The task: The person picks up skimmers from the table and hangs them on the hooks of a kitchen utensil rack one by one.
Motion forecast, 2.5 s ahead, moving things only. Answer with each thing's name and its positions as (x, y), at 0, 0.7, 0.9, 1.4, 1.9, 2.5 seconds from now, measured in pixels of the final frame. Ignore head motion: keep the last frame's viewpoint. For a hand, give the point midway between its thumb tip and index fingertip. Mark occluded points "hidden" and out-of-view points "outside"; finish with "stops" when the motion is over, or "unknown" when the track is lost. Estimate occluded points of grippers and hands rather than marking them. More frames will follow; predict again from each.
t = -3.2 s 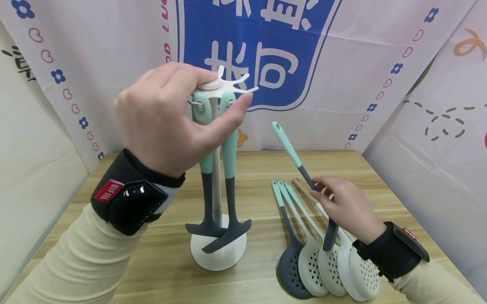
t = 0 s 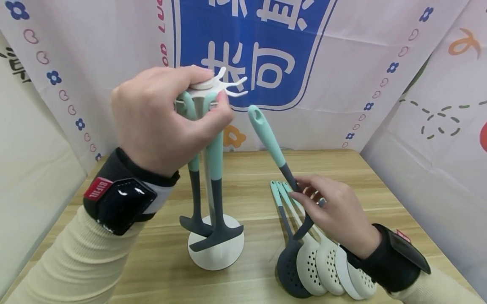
dark gray skimmer with mint handle: (290, 177) (284, 172) (283, 171) (285, 172) (281, 174) (274, 174)
right hand: (284, 190) (278, 184) (276, 183) (278, 186) (275, 187) (267, 189)

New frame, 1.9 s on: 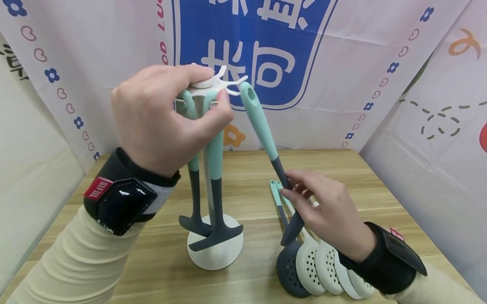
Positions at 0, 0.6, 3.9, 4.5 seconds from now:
dark gray skimmer with mint handle: (282, 173) (274, 173) (238, 180) (238, 180)
right hand: (275, 187) (268, 189) (299, 205) (307, 204)

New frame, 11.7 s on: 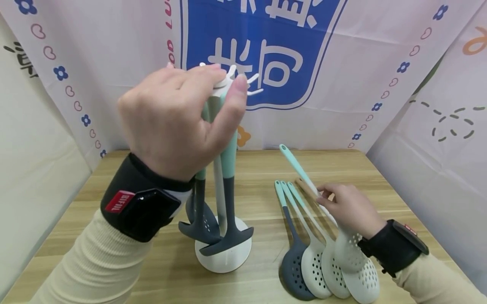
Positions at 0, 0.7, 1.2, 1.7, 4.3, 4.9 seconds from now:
light gray skimmer with mint handle: (325, 203) (312, 194) (308, 192) (301, 189) (294, 177) (290, 169)
right hand: (309, 196) (299, 190) (296, 190) (291, 190) (287, 183) (284, 178)

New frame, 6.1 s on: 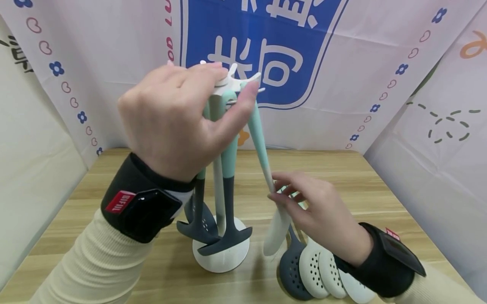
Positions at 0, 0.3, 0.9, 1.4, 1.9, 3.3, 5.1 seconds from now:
light gray skimmer with mint handle: (269, 177) (258, 175) (242, 179) stops
right hand: (263, 189) (260, 191) (271, 198) (284, 197) (299, 195) (320, 211) (320, 215)

